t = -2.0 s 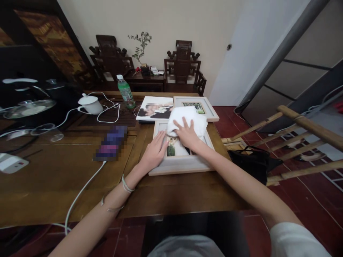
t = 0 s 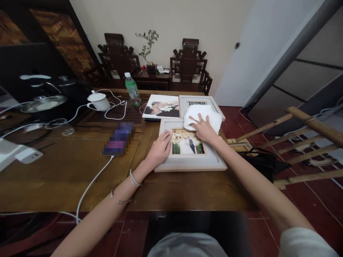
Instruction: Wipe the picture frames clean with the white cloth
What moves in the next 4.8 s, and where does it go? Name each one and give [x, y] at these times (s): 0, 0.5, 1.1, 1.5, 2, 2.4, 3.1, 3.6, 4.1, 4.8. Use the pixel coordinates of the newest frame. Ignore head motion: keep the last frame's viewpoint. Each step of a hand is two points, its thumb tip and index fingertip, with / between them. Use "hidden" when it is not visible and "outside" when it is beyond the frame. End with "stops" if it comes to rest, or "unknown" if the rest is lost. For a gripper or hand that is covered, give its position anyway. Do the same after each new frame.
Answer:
white cloth: [203, 119] [198, 164] [187, 131] [205, 148] [203, 128] [201, 165] [204, 137] [202, 143] [203, 136] [203, 121]
left hand: [171, 142]/[173, 135] [170, 142]/[173, 135] [168, 137]/[170, 127] [172, 141]/[173, 134] stops
right hand: [200, 130]/[188, 125] [204, 184]/[182, 186] [190, 145]/[173, 144] [212, 164]/[192, 165] [200, 142]/[188, 136] [209, 190]/[183, 184] [209, 152]/[190, 150] [209, 160]/[188, 156] [205, 152]/[189, 148] [204, 134]/[192, 129]

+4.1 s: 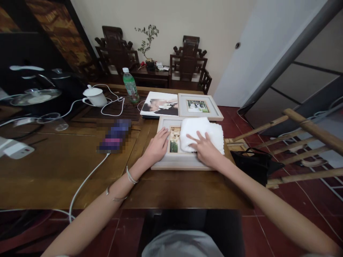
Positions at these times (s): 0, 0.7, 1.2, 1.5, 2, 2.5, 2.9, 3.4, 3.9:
white cloth: [202, 135] [202, 120] [200, 164] [200, 138] [198, 134] [185, 142] [188, 118] [220, 155] [201, 123]
right hand: [202, 150]/[187, 146] [202, 133]/[190, 128] [211, 187]/[185, 185] [203, 155]/[186, 148] [199, 151]/[183, 147] [186, 160]/[170, 157] [186, 129]/[177, 128] [222, 175]/[203, 169] [196, 136]/[185, 130]

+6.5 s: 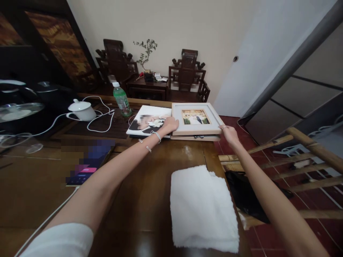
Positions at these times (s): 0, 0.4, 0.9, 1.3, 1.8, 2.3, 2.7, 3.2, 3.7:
white cloth: [203, 207] [203, 207] [203, 207] [203, 207] [203, 207] [200, 203] [197, 204] [197, 202] [197, 199]
right hand: [221, 127]/[218, 130] [218, 131]/[217, 134] [218, 131]/[218, 135] [217, 130]/[218, 133] [203, 172]/[196, 159] [222, 208]/[220, 199] [211, 205]/[222, 212] [217, 224]/[218, 217] [177, 230]/[179, 229]

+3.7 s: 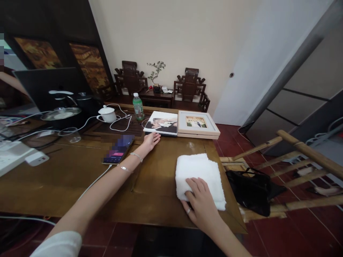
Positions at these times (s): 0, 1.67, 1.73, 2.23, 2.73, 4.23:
white cloth: [199, 180] hidden [235, 166] [208, 174] [206, 171] [200, 141]
white wedding portrait panel: [162, 123] [176, 161] [178, 162] [179, 157] [178, 157] [183, 160]
left hand: [158, 132]/[157, 132] [153, 143]/[151, 146] [157, 144]/[155, 148] [162, 144]/[160, 146] [166, 153]/[162, 147] [166, 155]/[168, 148]

